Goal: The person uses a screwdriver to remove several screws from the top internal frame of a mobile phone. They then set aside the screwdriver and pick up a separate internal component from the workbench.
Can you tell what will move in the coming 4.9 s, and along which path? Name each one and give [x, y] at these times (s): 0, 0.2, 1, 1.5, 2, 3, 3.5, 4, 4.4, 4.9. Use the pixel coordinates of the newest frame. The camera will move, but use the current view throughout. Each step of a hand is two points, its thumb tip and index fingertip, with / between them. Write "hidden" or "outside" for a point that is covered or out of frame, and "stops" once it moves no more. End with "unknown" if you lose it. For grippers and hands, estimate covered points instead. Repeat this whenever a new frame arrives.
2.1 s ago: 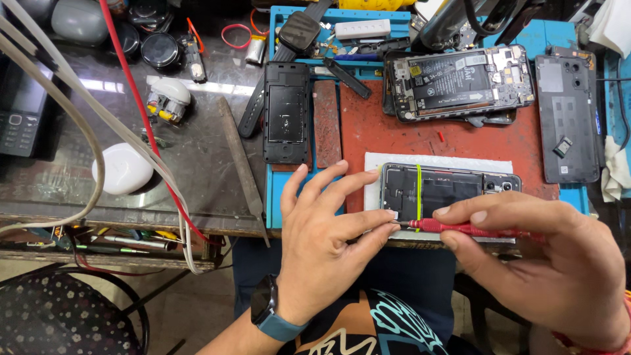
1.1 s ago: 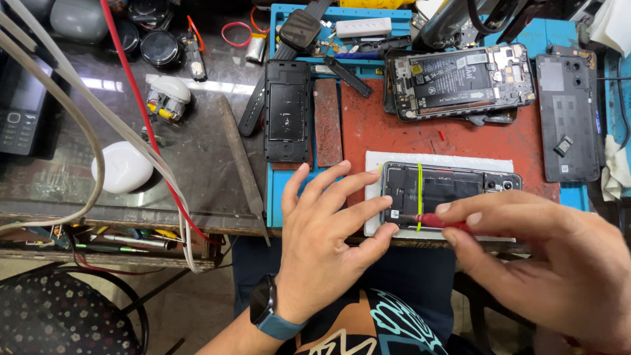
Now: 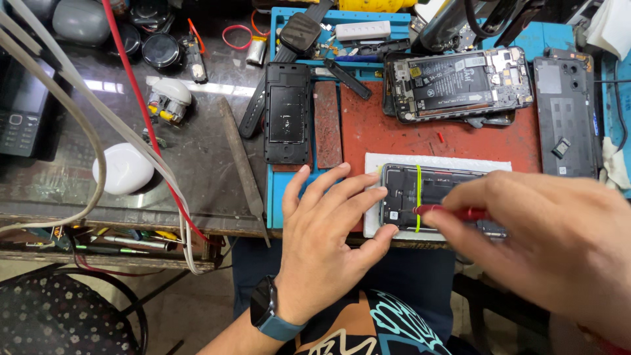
red precision screwdriver: [458, 212] [451, 205] [453, 206] [450, 206] [452, 204] outside [589, 160] [585, 153] [565, 78] [549, 73]
left hand: [390, 229]/[381, 191] [390, 229]/[380, 194] [391, 229]/[383, 202] stops
right hand: [437, 227]/[448, 196] [436, 226]/[446, 188] [434, 227]/[442, 188] [432, 227]/[446, 181] [442, 229]/[444, 162] [612, 173]/[627, 152] [558, 156]/[578, 138] [558, 151]/[571, 143] [544, 81]/[554, 71] [532, 73]/[541, 72]

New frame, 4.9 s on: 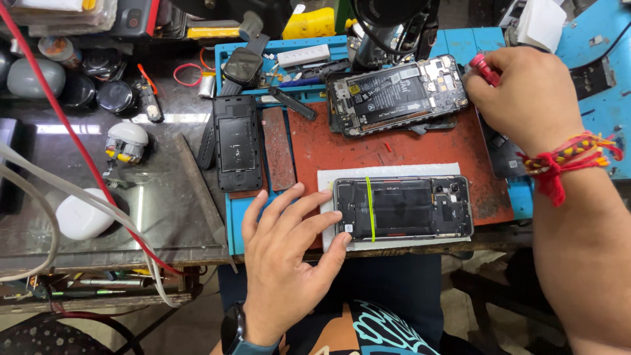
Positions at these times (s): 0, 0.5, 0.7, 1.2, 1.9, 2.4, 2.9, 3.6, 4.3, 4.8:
red precision screwdriver: [487, 71] [504, 113] [413, 219] [358, 245] [425, 280] [403, 253] [410, 253] [456, 211] [555, 197] [535, 187]
left hand: [345, 239]/[336, 218] [346, 238]/[337, 218] [347, 245]/[341, 230] [334, 247]/[332, 233] [324, 241]/[319, 237] [336, 240]/[327, 239] [338, 243]/[330, 239] [353, 251]/[334, 224] [351, 246]/[340, 225] unknown
right hand: [470, 73]/[481, 70] [481, 120]/[488, 115] [404, 222]/[414, 213] [347, 251]/[346, 237] [419, 295]/[406, 261] [397, 265]/[396, 240] [404, 264]/[402, 242] [451, 211]/[456, 194] [558, 191]/[552, 194] [522, 184]/[528, 180]

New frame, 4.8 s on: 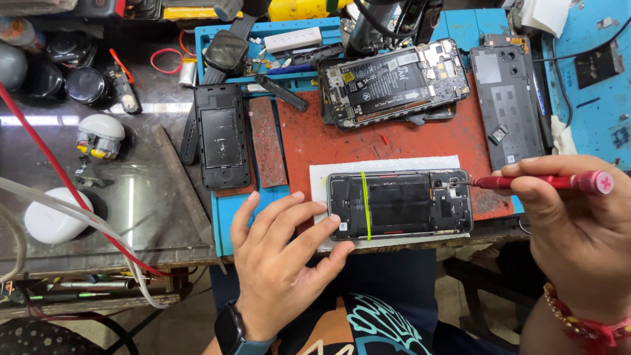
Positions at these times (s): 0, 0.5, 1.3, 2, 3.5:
red precision screwdriver: [537, 182] [521, 179] [508, 159] stops
right hand: [525, 180]/[529, 174] [499, 184]/[503, 167] [485, 167]/[511, 149] [489, 172]/[500, 145] [492, 174]/[495, 128]

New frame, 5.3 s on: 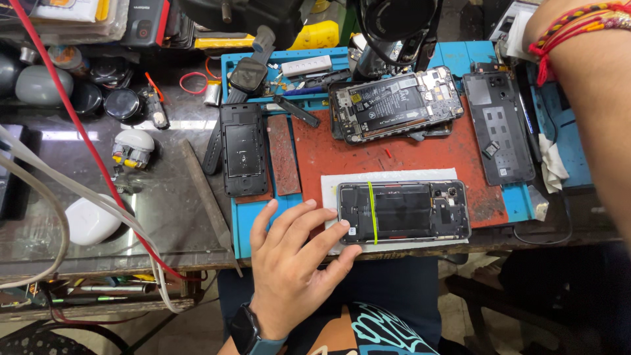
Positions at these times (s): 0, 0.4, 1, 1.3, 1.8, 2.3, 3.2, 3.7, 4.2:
red precision screwdriver: hidden hidden [528, 134] [524, 140] [524, 135] [546, 128] [586, 128] [548, 143] [542, 144]
small black phone module: [491, 150] [491, 150] [496, 143] [498, 148] [492, 147] [452, 136] stops
dark grey phone back cover: [499, 127] [499, 127] [499, 127] [499, 127] [499, 127] [499, 127] [522, 131] [513, 136] [518, 125]

